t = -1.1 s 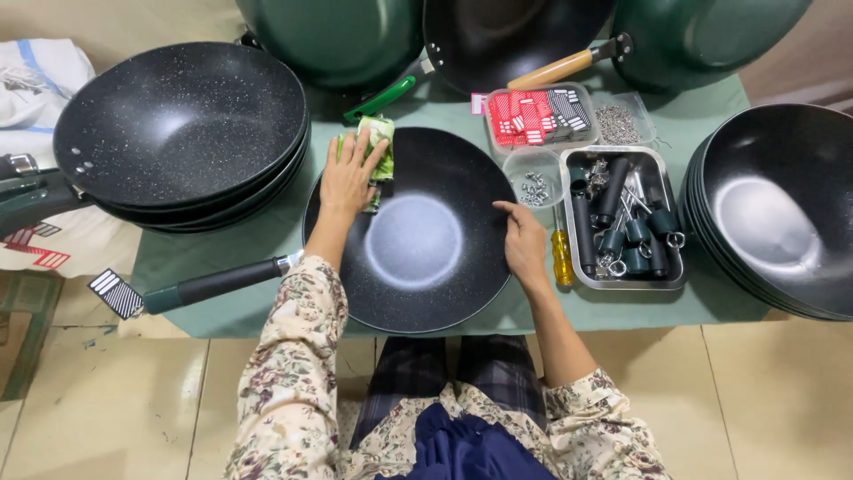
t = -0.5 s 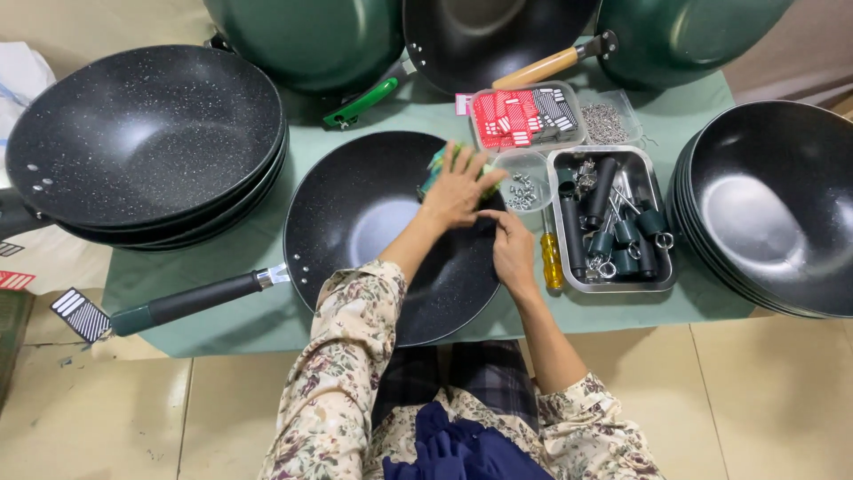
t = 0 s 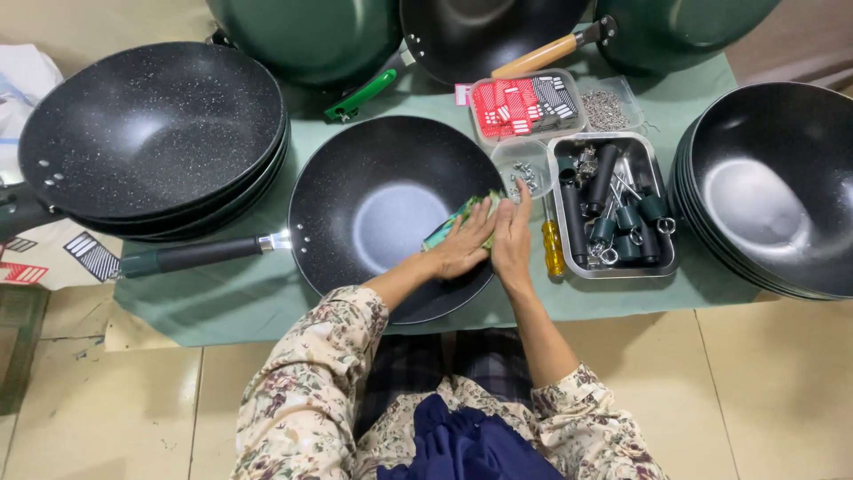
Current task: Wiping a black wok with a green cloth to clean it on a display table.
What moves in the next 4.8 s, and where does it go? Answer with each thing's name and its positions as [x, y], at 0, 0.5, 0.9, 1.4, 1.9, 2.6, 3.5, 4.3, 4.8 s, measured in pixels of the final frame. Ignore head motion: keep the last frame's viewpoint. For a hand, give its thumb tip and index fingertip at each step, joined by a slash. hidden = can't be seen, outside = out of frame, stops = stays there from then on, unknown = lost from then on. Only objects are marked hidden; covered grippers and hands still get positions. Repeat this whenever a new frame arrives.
green patterned cloth: [461, 223] [401, 201] [370, 240] [395, 288] [400, 221] [335, 322] [417, 262] [414, 252] [464, 128]
left hand: [486, 253]/[502, 212] [439, 207]/[435, 184] [417, 238]/[391, 215] [309, 260]/[316, 242] [273, 261]/[283, 255] [261, 250]/[275, 249] [256, 249]/[270, 250] [259, 246]/[272, 250] [266, 248]/[279, 255]
right hand: [511, 198]/[520, 178] [503, 202]/[511, 182] [497, 203]/[505, 188] [395, 244]/[391, 225] [383, 236]/[381, 205] [325, 337]/[315, 297] [412, 296]/[397, 271] [409, 301]/[398, 268] [462, 141]/[446, 125]

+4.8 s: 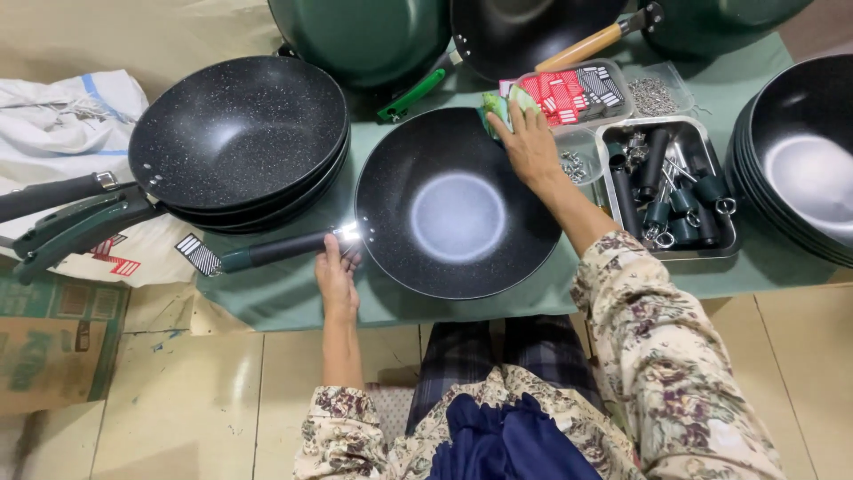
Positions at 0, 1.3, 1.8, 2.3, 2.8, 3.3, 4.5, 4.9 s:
black wok with black and green handle: [457, 203] [451, 192] [450, 191] [445, 194] [448, 189] [449, 190] [382, 151] [258, 80]
green patterned cloth: [507, 112] [233, 308] [251, 291] [302, 262] [434, 280] [518, 146] [496, 87] [351, 7]
left hand: [327, 232]/[337, 240] [247, 321]/[276, 285] [254, 326]/[296, 295] [247, 326]/[287, 299] [253, 330]/[282, 276] [253, 326]/[281, 276] [159, 283]/[154, 268] [9, 191]/[11, 183]
right hand: [504, 127]/[488, 112] [264, 332]/[226, 320] [283, 305]/[248, 289] [333, 285]/[304, 256] [446, 292]/[434, 270] [529, 177]/[523, 147] [501, 116]/[502, 68] [380, 40]/outside

